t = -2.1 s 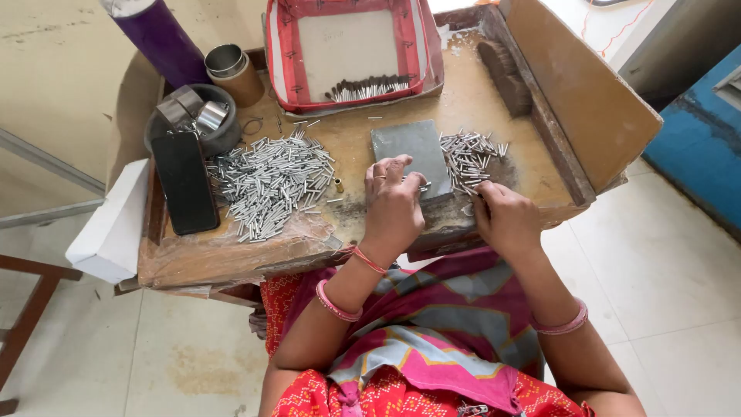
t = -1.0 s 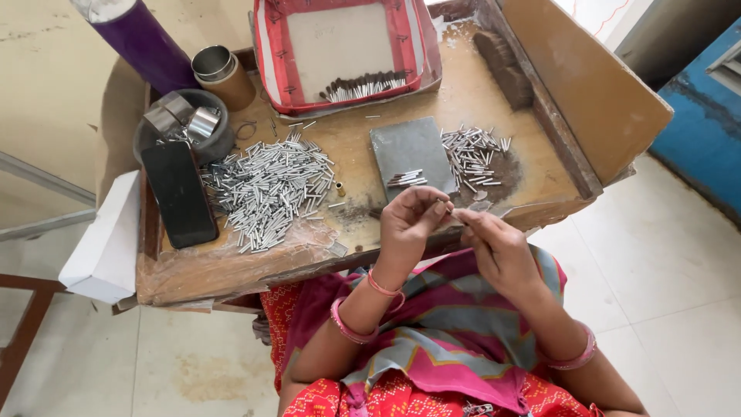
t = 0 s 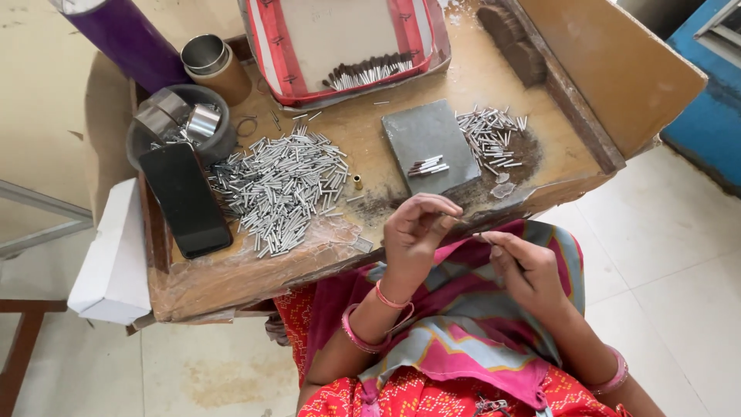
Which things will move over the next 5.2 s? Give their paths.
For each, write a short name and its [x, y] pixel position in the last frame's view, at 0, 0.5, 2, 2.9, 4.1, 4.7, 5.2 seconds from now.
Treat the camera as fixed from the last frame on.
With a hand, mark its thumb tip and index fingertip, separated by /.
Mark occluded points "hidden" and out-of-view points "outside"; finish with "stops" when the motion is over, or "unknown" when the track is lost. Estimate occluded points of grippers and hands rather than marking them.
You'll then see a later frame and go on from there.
small metal ferrule with brown bristles: [461, 220] [486, 249] [480, 248] [490, 247] hidden hidden hidden
small metal ferrule with brown bristles: hidden hidden hidden hidden [485, 172] [466, 203] [473, 241]
thin dark rod tool: [474, 236] [513, 259] [505, 263] [514, 263] hidden hidden hidden
left hand: [452, 217]/[452, 210] [477, 240]/[480, 237] [484, 253]/[476, 248] [484, 246]/[485, 236] [480, 197]/[481, 189] [458, 195]/[457, 197] [462, 231]/[462, 226]
right hand: [494, 250]/[482, 237] [491, 254]/[496, 253] [488, 258]/[490, 254] [497, 258]/[497, 256] [487, 187]/[491, 184] [492, 224]/[481, 201] [489, 254]/[479, 232]

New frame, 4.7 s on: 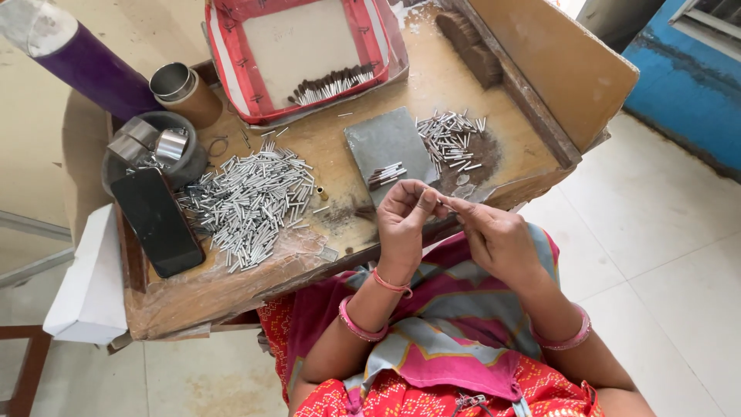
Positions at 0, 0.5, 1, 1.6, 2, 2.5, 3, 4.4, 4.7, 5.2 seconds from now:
small metal ferrule with brown bristles: [439, 198] [449, 235] [463, 249] [466, 253] [468, 255] [427, 199] hidden hidden hidden hidden
small metal ferrule with brown bristles: hidden hidden hidden hidden hidden hidden [459, 201] [475, 251] [470, 253] [469, 261]
thin dark rod tool: hidden hidden [490, 259] [493, 266] [493, 267] hidden hidden [497, 262] [497, 266] [490, 275]
left hand: [430, 191]/[430, 193] [437, 226]/[436, 221] [458, 245]/[459, 241] [462, 250]/[460, 245] [465, 248]/[460, 246] [425, 202]/[418, 202] [447, 196]/[435, 180] [466, 253]/[468, 247] [460, 248]/[465, 245] [462, 254]/[461, 249]
right hand: [465, 218]/[451, 195] [466, 247]/[455, 226] [469, 255]/[474, 247] [470, 262]/[471, 256] [474, 261]/[474, 255] [494, 172]/[491, 159] [471, 207]/[474, 201] [475, 254]/[476, 249] [476, 257]/[481, 254] [471, 269]/[472, 262]

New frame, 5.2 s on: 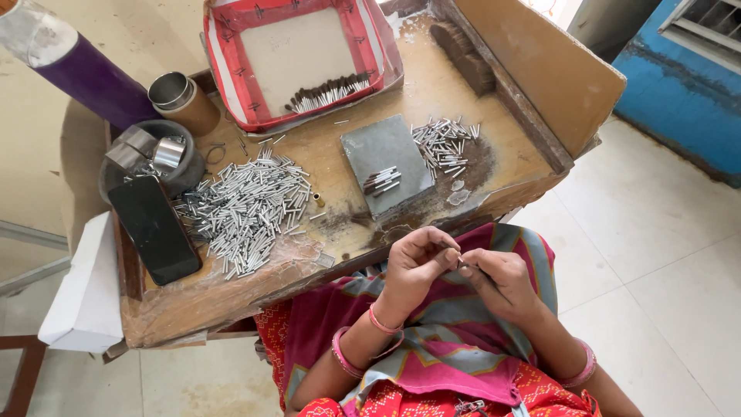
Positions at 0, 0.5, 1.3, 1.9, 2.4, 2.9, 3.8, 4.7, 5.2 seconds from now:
small metal ferrule with brown bristles: [461, 261] [463, 262] [379, 174] hidden hidden hidden hidden hidden hidden
small metal ferrule with brown bristles: hidden hidden hidden [453, 182] [448, 194] [454, 221] [472, 248] [463, 257] [462, 256]
thin dark rod tool: [482, 275] [484, 272] [481, 228] [479, 196] hidden hidden [497, 263] [492, 278] [486, 271]
left hand: [454, 254]/[453, 250] [455, 255]/[453, 252] [382, 180]/[378, 171] [442, 171]/[443, 172] [441, 183]/[438, 183] [452, 220]/[448, 216] [466, 247]/[466, 236] [458, 251]/[463, 253] [454, 254]/[456, 250]
right hand: [463, 268]/[463, 262] [471, 266]/[471, 260] [453, 172]/[450, 162] [462, 188]/[459, 177] [466, 208]/[451, 183] [460, 231]/[451, 201] [476, 253]/[479, 250] [473, 267]/[470, 262] [468, 263]/[464, 256]

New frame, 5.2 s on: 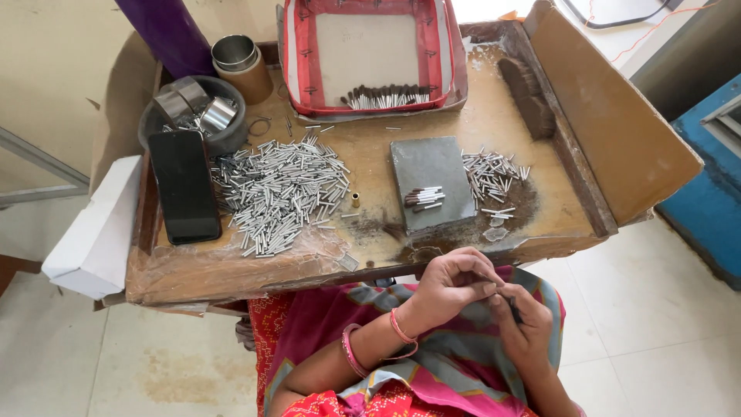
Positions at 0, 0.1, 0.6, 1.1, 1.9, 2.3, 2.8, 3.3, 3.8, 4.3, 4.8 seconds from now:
thin dark rod tool: [514, 310] [513, 313] [510, 312] [506, 312] [499, 316] [497, 316] [497, 316] [497, 319] [490, 322] [515, 321] [529, 331]
left hand: [492, 286]/[496, 284] [493, 288]/[496, 285] [491, 287]/[495, 284] [493, 287]/[497, 284] [498, 296]/[492, 290] [499, 294]/[493, 288] [501, 294]/[495, 287] [503, 294]/[499, 287] [501, 294]/[500, 287] [505, 302]/[503, 296] [507, 312]/[514, 307]
right hand: [496, 297]/[494, 290] [496, 300]/[495, 293] [492, 303]/[490, 297] [487, 303]/[489, 295] [479, 309]/[480, 288] [477, 308]/[480, 284] [478, 307]/[480, 285] [477, 310]/[478, 290] [472, 314]/[475, 306] [498, 315]/[494, 309] [507, 318]/[507, 314]

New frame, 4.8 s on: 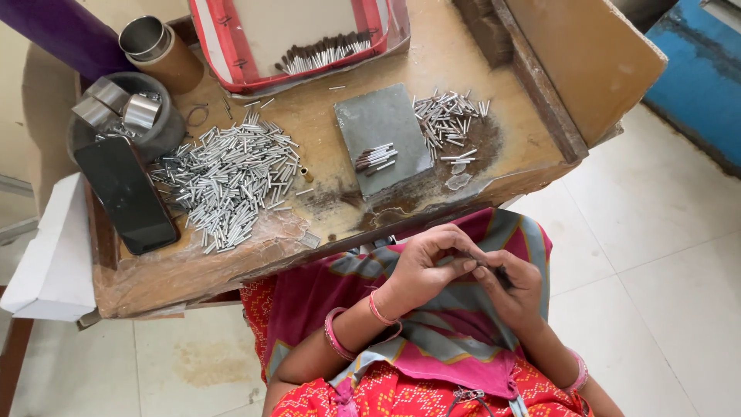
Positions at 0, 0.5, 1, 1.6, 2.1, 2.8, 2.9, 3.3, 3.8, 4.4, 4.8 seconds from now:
small metal ferrule with brown bristles: hidden [474, 257] [480, 261] [474, 260] [465, 248] [376, 153] hidden hidden hidden hidden hidden
small metal ferrule with brown bristles: hidden hidden hidden hidden hidden [455, 176] [455, 173] [449, 172] [435, 160] [455, 188] [476, 176]
thin dark rod tool: [501, 277] [499, 276] [501, 276] [498, 278] hidden hidden hidden hidden hidden [477, 204] [497, 197]
left hand: [472, 264]/[478, 258] [468, 250]/[470, 250] [476, 262]/[476, 254] [471, 261]/[466, 256] [452, 249]/[455, 246] [384, 170]/[383, 164] [388, 174]/[388, 170] [429, 184]/[433, 176] [424, 149]/[422, 149] [441, 178]/[438, 176] [439, 197]/[432, 196]
right hand: [479, 268]/[478, 263] [479, 267]/[485, 267] [480, 264]/[482, 261] [479, 267]/[481, 264] [479, 246]/[479, 244] [455, 180]/[461, 170] [454, 180]/[459, 170] [451, 183]/[460, 167] [457, 173]/[449, 160] [458, 198]/[463, 179] [482, 182]/[488, 176]

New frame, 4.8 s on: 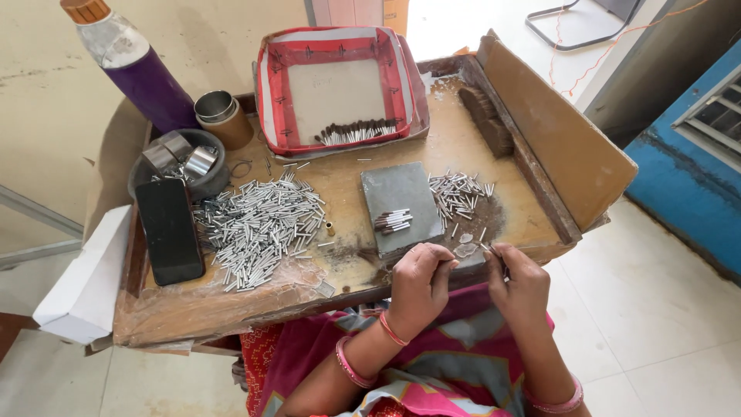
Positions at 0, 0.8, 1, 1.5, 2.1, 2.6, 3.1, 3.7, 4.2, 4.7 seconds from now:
small metal ferrule with brown bristles: [484, 247] [493, 232] [493, 231] [493, 231] [495, 231] [444, 272] [452, 275] [470, 296] [467, 303] [459, 300]
thin dark rod tool: [502, 268] [505, 250] [504, 247] [503, 249] [506, 246] hidden hidden [489, 316] [488, 324] [487, 334]
left hand: [453, 260]/[448, 259] [451, 264]/[446, 262] [452, 265]/[448, 262] [452, 262]/[447, 260] [438, 259]/[436, 260] [437, 263]/[436, 261] [450, 273]/[447, 271] [462, 293]/[462, 289] [459, 292]/[458, 290] [458, 300]/[461, 300]
right hand: [489, 253]/[494, 248] [497, 237]/[503, 234] [495, 235]/[502, 234] [495, 233]/[502, 237] [496, 238]/[500, 231] [456, 288]/[446, 262] [458, 289]/[453, 255] [467, 300]/[467, 288] [472, 306]/[476, 305] [471, 316]/[472, 314]

